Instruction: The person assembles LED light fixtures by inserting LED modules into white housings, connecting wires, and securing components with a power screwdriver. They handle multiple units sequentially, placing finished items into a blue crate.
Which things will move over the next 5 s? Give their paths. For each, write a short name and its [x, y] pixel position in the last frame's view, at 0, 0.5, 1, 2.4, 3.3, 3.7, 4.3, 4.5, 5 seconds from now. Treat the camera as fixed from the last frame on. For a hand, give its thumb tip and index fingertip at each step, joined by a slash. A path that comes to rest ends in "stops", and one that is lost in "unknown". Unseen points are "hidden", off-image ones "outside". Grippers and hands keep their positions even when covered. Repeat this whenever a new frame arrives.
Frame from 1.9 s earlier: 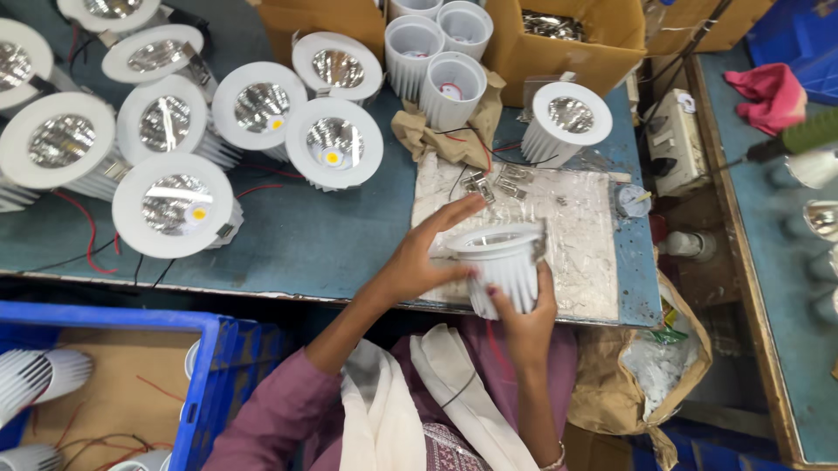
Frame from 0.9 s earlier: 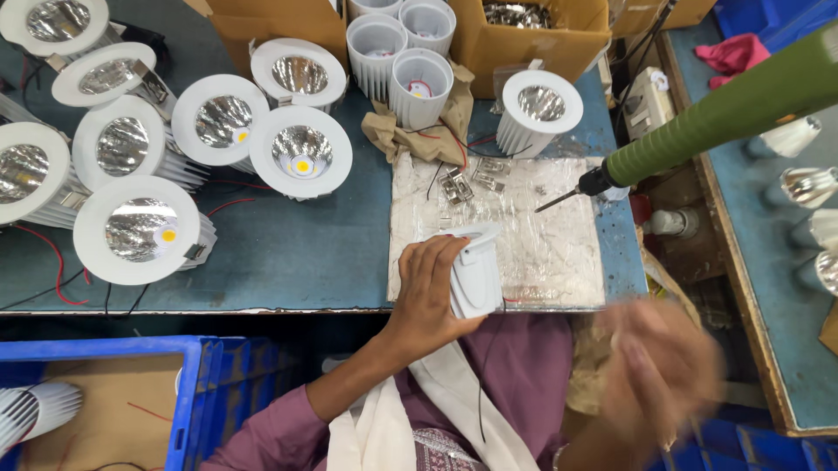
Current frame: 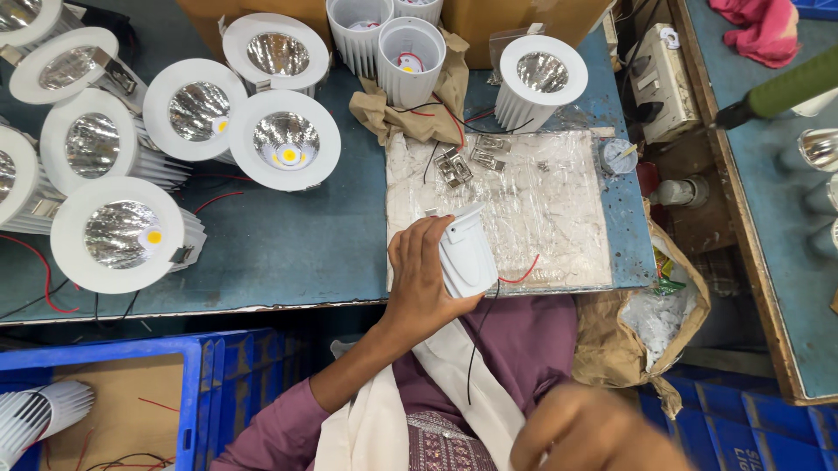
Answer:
white downlight with trim ring and reflector: [465, 251] [461, 255] [465, 254] [449, 255] [456, 255] [453, 258] [442, 262] stops
metal spring clip: [488, 160] [480, 163] [494, 225] [451, 229] [452, 232] [450, 234] [443, 227] stops
left hand: [476, 291]/[449, 217] [476, 293]/[444, 220] [474, 296]/[443, 220] [447, 226]/[451, 216] stops
right hand: [600, 457]/[613, 440] [484, 174]/[471, 151] [498, 251]/[509, 238] [449, 254]/[455, 248] [545, 180]/[548, 175] [501, 239]/[501, 221] [453, 243]/[455, 233] [454, 244]/[455, 233] [455, 261]/[448, 240]

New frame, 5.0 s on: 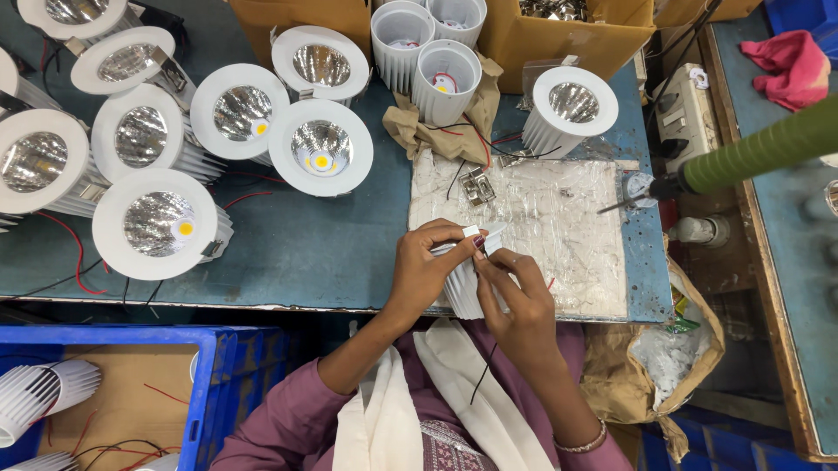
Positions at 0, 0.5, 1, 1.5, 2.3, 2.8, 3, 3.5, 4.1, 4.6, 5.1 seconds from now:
green power screwdriver: [759, 150] [759, 150] [759, 150] [759, 150] [717, 281] [703, 309] [694, 300] [678, 287] [657, 268] [706, 239] [818, 234]
right hand: [482, 278]/[478, 257] [481, 282]/[478, 257] [480, 281]/[478, 255] [722, 212]/[788, 212] outside/[768, 227] outside/[751, 285] outside/[718, 271] [816, 430]/[658, 260] [815, 409]/[623, 249] [782, 338]/[631, 210] outside

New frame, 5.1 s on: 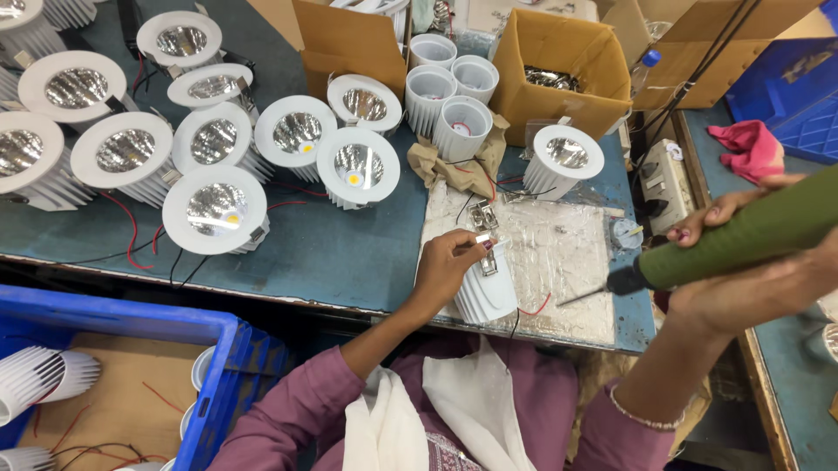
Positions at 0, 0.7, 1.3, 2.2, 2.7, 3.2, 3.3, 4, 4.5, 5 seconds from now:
white downlight with trim ring and reflector: [483, 281] [503, 287] [529, 276] [505, 273] stops
green power screwdriver: [740, 235] [800, 177] [800, 177] [770, 205] [752, 254] [716, 244] [713, 245] [690, 226] [659, 201] [710, 188]
metal spring clip: [487, 256] [526, 267] hidden hidden hidden hidden hidden hidden hidden hidden
left hand: [486, 247]/[486, 249] [511, 258]/[519, 239] [521, 329]/[514, 230] [518, 253]/[524, 219] [513, 239]/[508, 238] stops
right hand: outside/[760, 206] [476, 312]/[535, 277] [570, 289]/[529, 268] [766, 213]/[771, 183] outside/[765, 231] [817, 308]/[700, 223] [808, 311]/[698, 225] [649, 241]/[678, 204] [652, 229]/[641, 196] [646, 201]/[659, 179]

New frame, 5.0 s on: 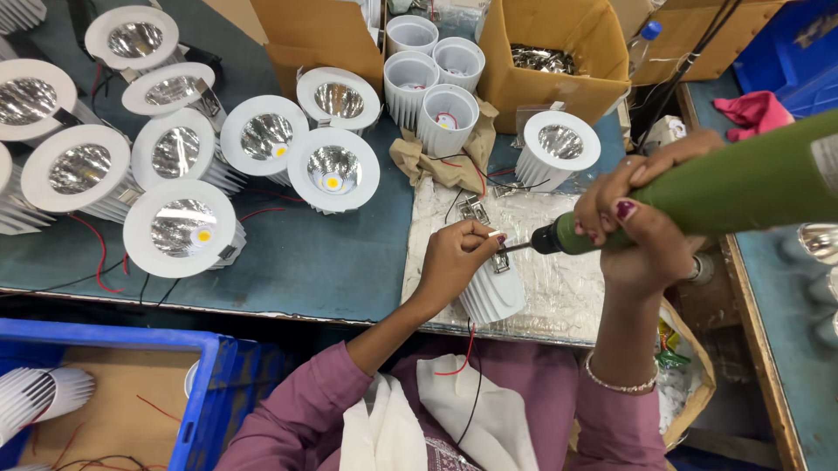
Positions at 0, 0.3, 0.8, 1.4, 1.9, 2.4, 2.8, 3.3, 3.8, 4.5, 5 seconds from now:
white downlight with trim ring and reflector: [491, 281] [491, 282] [492, 281] [483, 285] [489, 287] [489, 282] [496, 297] [497, 308] [483, 302] [363, 272] [319, 247]
green power screwdriver: [707, 194] [696, 207] [772, 172] [634, 202] stops
left hand: [502, 240]/[495, 242] [500, 241]/[494, 243] [501, 241]/[494, 242] [482, 233]/[491, 239] [454, 223]/[487, 240] [465, 236]/[491, 245] [443, 293]/[446, 272] [472, 304]/[452, 289] [443, 305]/[435, 291] [344, 294]/[352, 268] [301, 264]/[294, 237]
right hand: [635, 207]/[649, 180] [636, 211]/[650, 188] [735, 178]/[741, 162] [492, 280]/[515, 260] [486, 280]/[497, 263] [464, 296]/[516, 251] [517, 307]/[503, 278] [533, 305]/[503, 283] [513, 314]/[497, 283] [407, 321]/[417, 263] [395, 303]/[394, 264]

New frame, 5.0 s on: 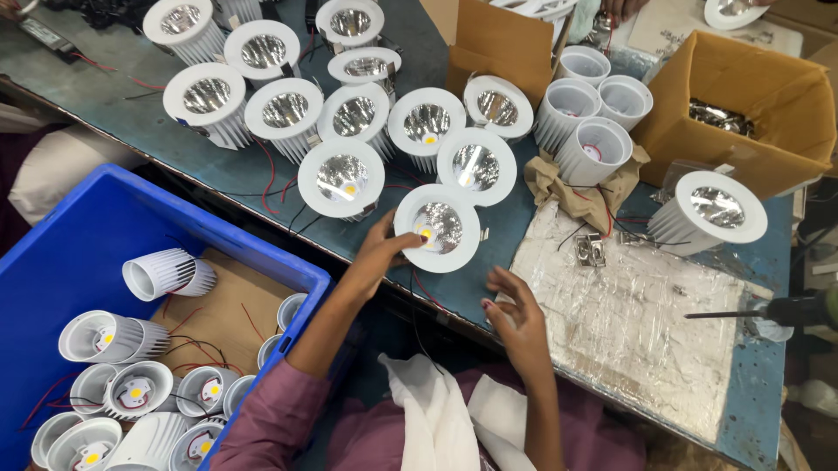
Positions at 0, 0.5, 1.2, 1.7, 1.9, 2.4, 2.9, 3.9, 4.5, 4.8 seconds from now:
white finned housing with LED module: hidden hidden [260, 355] [256, 318] [254, 303] [393, 335] [584, 339] [570, 340] stops
left hand: [419, 237]/[418, 212] [401, 245]/[396, 234] [275, 323]/[242, 289] [293, 302]/[296, 291] [242, 291]/[241, 283] [388, 302]/[408, 272] [567, 385]/[600, 293] [559, 370]/[584, 300] [555, 370]/[587, 301] [552, 369]/[591, 305]
right hand: [486, 305]/[497, 269] [464, 284]/[462, 265] [590, 305]/[573, 317] [595, 326]/[590, 316] [598, 327]/[590, 319] [465, 396]/[523, 324] [546, 354]/[623, 334] [590, 359]/[585, 343] [574, 354]/[569, 331] [568, 355]/[566, 332]

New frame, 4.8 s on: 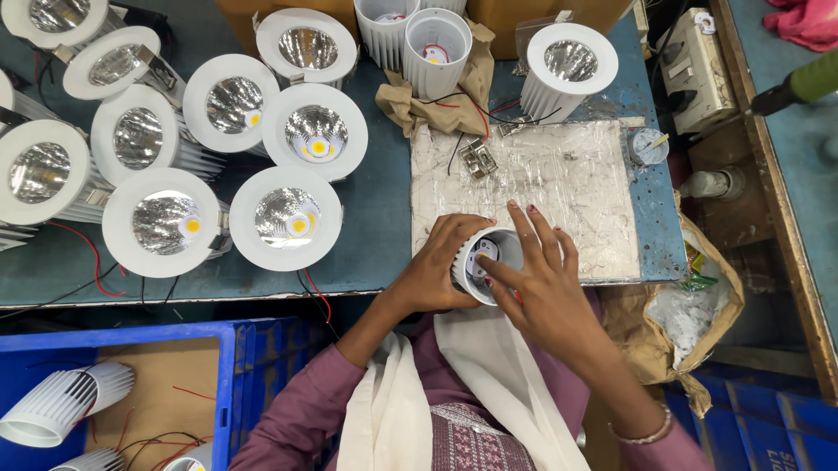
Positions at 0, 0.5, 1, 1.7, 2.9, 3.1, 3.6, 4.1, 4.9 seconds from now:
white finned housing with LED module: [490, 266] [489, 263] [494, 272] [508, 283] [506, 276] stops
left hand: [483, 300]/[490, 223] [484, 301]/[488, 222] [490, 314]/[474, 234] [508, 316]/[498, 241] [505, 309]/[494, 235] stops
right hand: [489, 283]/[480, 261] [514, 272]/[521, 259] [517, 268]/[528, 233] [522, 294]/[522, 280] [482, 316]/[501, 263] [488, 321]/[498, 267] [539, 287]/[542, 276] [502, 290]/[501, 268] [499, 322]/[501, 271]

